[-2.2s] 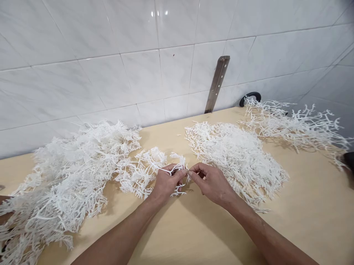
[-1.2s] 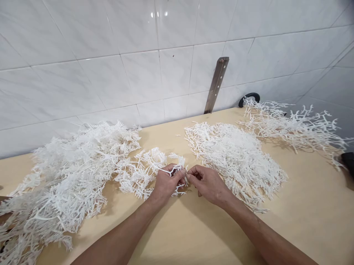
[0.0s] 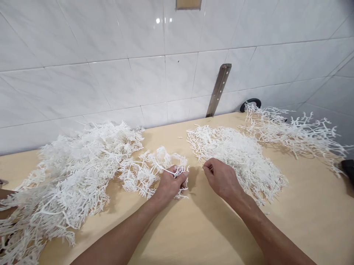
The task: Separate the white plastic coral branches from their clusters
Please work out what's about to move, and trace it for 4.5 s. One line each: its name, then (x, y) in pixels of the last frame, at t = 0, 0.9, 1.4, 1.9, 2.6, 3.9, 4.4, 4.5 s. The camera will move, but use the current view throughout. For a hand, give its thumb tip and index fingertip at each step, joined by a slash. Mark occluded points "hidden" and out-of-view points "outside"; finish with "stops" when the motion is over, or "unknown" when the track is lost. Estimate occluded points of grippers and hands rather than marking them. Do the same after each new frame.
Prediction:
left hand: (190, 171)/(184, 176) (192, 170)/(184, 176) (191, 169)/(183, 178) (189, 170)/(184, 179) (187, 173)/(183, 180) (190, 170)/(184, 174) (192, 171)/(192, 173) (193, 171)/(192, 174)
right hand: (207, 166)/(205, 169) (186, 177)/(187, 181) (188, 174)/(188, 182) (189, 176)/(189, 181) (188, 179)/(189, 184) (197, 177)/(194, 181) (197, 167)/(195, 166) (195, 168)/(194, 170)

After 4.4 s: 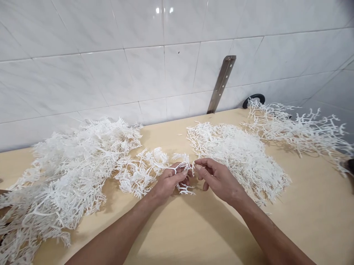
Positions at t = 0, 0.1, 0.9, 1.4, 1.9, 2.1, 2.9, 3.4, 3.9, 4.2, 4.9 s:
left hand: (192, 172)/(192, 173) (193, 172)/(192, 174) (192, 171)/(189, 171) (195, 177)/(192, 178) (196, 174)/(193, 176) (195, 173)/(193, 175) (191, 168)/(185, 178) (194, 170)/(187, 179) (194, 171)/(185, 180) (195, 172)/(185, 182) (192, 174)/(184, 185)
right hand: (197, 167)/(195, 165) (195, 168)/(195, 169) (193, 169)/(196, 172) (192, 170)/(186, 172) (194, 176)/(186, 178) (195, 175)/(186, 173) (194, 171)/(191, 168) (194, 171)/(193, 175) stops

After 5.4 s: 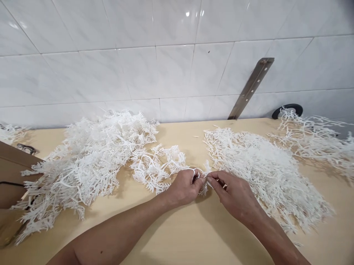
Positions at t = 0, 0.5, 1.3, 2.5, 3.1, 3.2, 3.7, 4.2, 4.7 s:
small white plastic coral cluster: (203, 179) (205, 178) (210, 179) (207, 177) (209, 180) (209, 179) (204, 174) stops
left hand: (206, 179)/(201, 188) (210, 177)/(199, 184) (216, 178)/(205, 184) (211, 176)/(204, 184) (213, 179)/(206, 189) (211, 177)/(204, 186) (206, 171)/(201, 180) (208, 174)/(201, 182) (207, 175)/(200, 184)
right hand: (210, 178)/(208, 182) (212, 176)/(208, 181) (229, 173)/(226, 176) (214, 179)/(209, 182) (219, 179)/(218, 183) (224, 175)/(223, 179) (214, 176)/(210, 179) (211, 180)/(206, 182) (212, 182)/(211, 185)

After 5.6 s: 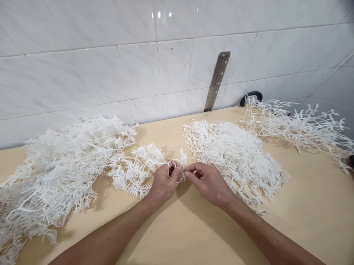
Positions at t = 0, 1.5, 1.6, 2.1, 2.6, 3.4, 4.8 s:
left hand: (182, 166)/(178, 175) (185, 168)/(180, 176) (185, 169)/(180, 176) (183, 170)/(180, 176) (183, 169)/(178, 177) (183, 167)/(177, 174) (182, 163)/(176, 168)
right hand: (187, 172)/(184, 173) (188, 173)/(187, 177) (187, 174)/(186, 178) (185, 179)/(187, 181) (202, 163)/(202, 167) (185, 173)/(184, 177) (184, 171)/(184, 177)

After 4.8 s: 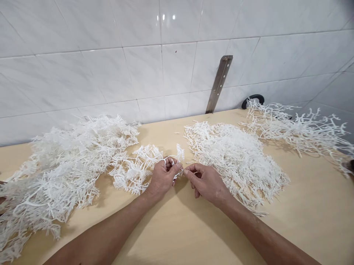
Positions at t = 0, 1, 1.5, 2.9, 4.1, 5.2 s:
small white plastic coral cluster: (178, 162) (183, 163) (185, 167) (184, 173) stops
left hand: (184, 163)/(178, 168) (188, 169)/(184, 170) (192, 175)/(187, 173) (187, 170)/(186, 175) (193, 174)/(185, 174) (190, 168)/(180, 177)
right hand: (186, 171)/(185, 176) (210, 160)/(208, 159) (196, 162)/(191, 158) (193, 170)/(190, 169) (189, 170)/(190, 175) (194, 167)/(192, 171)

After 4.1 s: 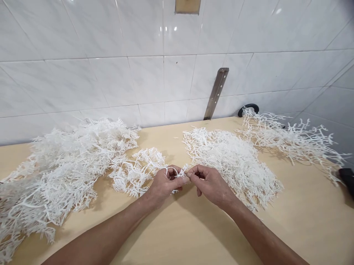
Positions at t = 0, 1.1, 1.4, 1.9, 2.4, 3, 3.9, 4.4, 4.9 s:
small white plastic coral cluster: (180, 174) (183, 175) (183, 176) (183, 177) (180, 172) (181, 169) (179, 170) (179, 171) (176, 167)
left hand: (191, 178)/(183, 178) (188, 172)/(178, 181) (189, 172)/(179, 181) (189, 174)/(179, 183) (186, 170)/(175, 178) (188, 168)/(176, 178) (185, 167)/(172, 178) (186, 169)/(176, 178) (181, 163)/(175, 176)
right hand: (187, 174)/(187, 180) (192, 172)/(190, 176) (192, 173)/(190, 176) (192, 171)/(192, 176) (189, 173)/(187, 177) (189, 171)/(187, 175) (188, 173)/(186, 176) (189, 170)/(189, 175) (198, 165)/(200, 168)

